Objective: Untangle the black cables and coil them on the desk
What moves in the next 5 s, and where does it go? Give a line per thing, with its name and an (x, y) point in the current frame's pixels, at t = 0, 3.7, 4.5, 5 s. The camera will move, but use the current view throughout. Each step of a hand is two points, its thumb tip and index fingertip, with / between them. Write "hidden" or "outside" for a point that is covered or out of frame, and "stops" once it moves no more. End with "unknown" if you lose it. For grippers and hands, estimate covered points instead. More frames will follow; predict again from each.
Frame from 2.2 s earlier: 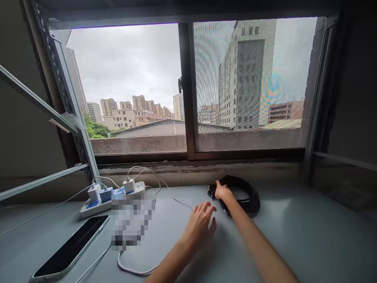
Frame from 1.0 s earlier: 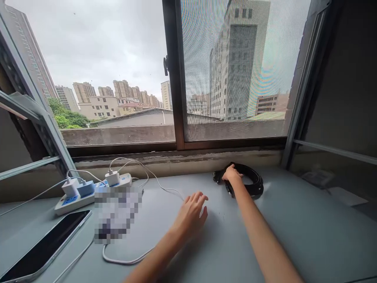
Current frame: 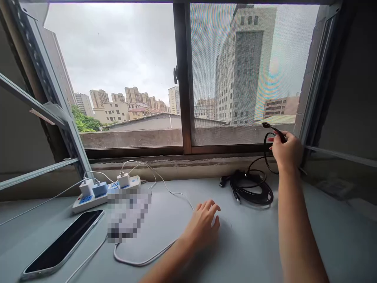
black HDMI cable: (273, 149) (161, 166) (181, 174) (174, 173)
bundle of black cables: (249, 188) (249, 187) (239, 184) (239, 184)
left hand: (214, 218)/(221, 214) (155, 130)/(168, 131) (175, 133)/(186, 136) (168, 129)/(180, 132)
right hand: (277, 136)/(274, 133) (254, 163)/(257, 161) unknown

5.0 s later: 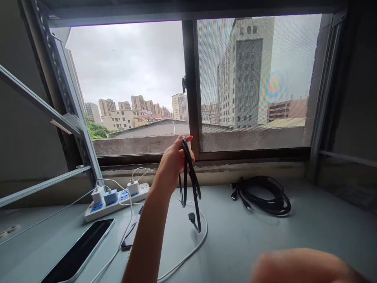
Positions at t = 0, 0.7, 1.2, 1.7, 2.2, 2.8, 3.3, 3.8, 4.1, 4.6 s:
black HDMI cable: (190, 179) (210, 185) (204, 161) (204, 161) (214, 169) (220, 142) (223, 162) (205, 177) (205, 174) (203, 171)
left hand: (184, 135)/(194, 138) (199, 137)/(197, 161) (149, 126)/(155, 133) (139, 127)/(150, 131) (217, 145)/(195, 137) (154, 141)/(146, 129) (162, 130)/(162, 129) (185, 131)/(182, 132) (191, 129)/(188, 130) (179, 127)/(181, 134)

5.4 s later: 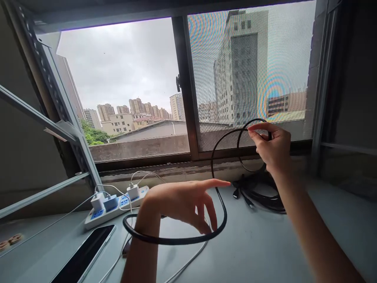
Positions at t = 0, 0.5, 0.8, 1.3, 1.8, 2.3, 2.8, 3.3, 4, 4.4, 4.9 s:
black HDMI cable: (217, 185) (226, 168) (231, 161) (229, 192) (229, 166) (219, 161) (208, 168) (226, 174) (235, 157) (229, 157) (222, 150)
left hand: (223, 234)/(235, 187) (195, 158)/(226, 147) (209, 145)/(229, 161) (222, 151)/(217, 180) (210, 156)/(198, 136) (204, 145)/(208, 150) (193, 151)/(189, 164) (208, 149)/(197, 166) (231, 170)/(239, 195) (229, 164)/(240, 184) (215, 157)/(213, 152)
right hand: (249, 130)/(247, 131) (253, 129)/(254, 130) (248, 128)/(250, 128) (224, 172)/(208, 156) (229, 146)/(225, 133) (231, 141)/(234, 137) (213, 162)/(215, 133) (226, 148)/(218, 135) (238, 131)/(238, 126) (237, 136)/(238, 132) (241, 127)/(243, 126)

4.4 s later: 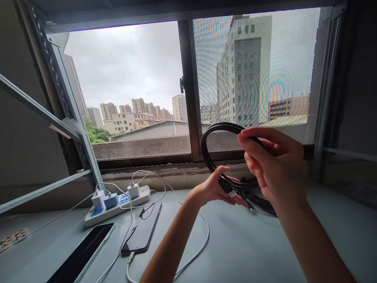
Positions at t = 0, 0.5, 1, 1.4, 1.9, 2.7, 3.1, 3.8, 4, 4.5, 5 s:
black HDMI cable: (231, 159) (224, 151) (220, 150) (219, 157) (220, 162) (218, 164) (212, 166) (209, 164) (211, 163) (212, 165) (208, 167)
left hand: (231, 166)/(242, 186) (217, 158)/(215, 153) (197, 153)/(199, 147) (203, 151)/(203, 149) (211, 150)/(212, 154) (199, 143)/(191, 165) (201, 142)/(186, 165) (202, 142)/(183, 164) (201, 141)/(183, 164) (204, 142)/(186, 165) (200, 143)/(181, 163)
right hand: (240, 138)/(241, 134) (244, 129)/(246, 129) (233, 133)/(237, 119) (234, 135)/(231, 124) (227, 139)/(227, 130) (223, 141)/(222, 133) (220, 144)/(218, 140) (217, 146)/(220, 141) (217, 144)/(221, 140) (219, 144)/(224, 152) (215, 149)/(224, 159)

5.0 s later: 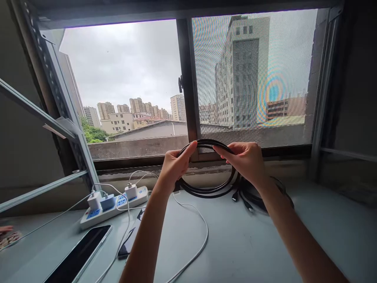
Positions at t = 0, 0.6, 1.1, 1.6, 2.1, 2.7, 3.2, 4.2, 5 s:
black HDMI cable: (207, 167) (213, 171) (218, 173) (215, 169) (219, 173) (219, 180) (221, 162) (223, 159) (217, 162)
left hand: (199, 143)/(179, 164) (200, 142)/(182, 165) (200, 141)/(184, 166) (194, 139)/(184, 165) (202, 144)/(196, 166) (209, 149)/(198, 170) (189, 141)/(187, 165) (190, 144)/(188, 167) (205, 158)/(202, 173)
right hand: (214, 149)/(223, 160) (217, 147)/(220, 161) (221, 143)/(224, 163) (237, 130)/(217, 143) (215, 149)/(217, 144) (213, 158)/(215, 148) (234, 130)/(226, 130) (236, 130)/(229, 127) (229, 140)/(225, 138)

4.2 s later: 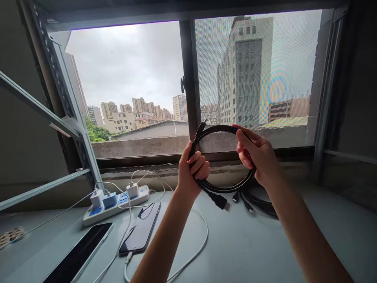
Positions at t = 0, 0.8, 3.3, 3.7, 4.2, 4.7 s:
black HDMI cable: (224, 160) (218, 162) (208, 200) stops
left hand: (192, 144)/(189, 166) (206, 158)/(203, 173) (183, 168)/(183, 168) (167, 160)/(167, 160) (171, 158)/(171, 158) (172, 158)/(172, 158)
right hand: (237, 131)/(230, 128) (231, 141)/(227, 138) (237, 187)/(240, 183) unknown

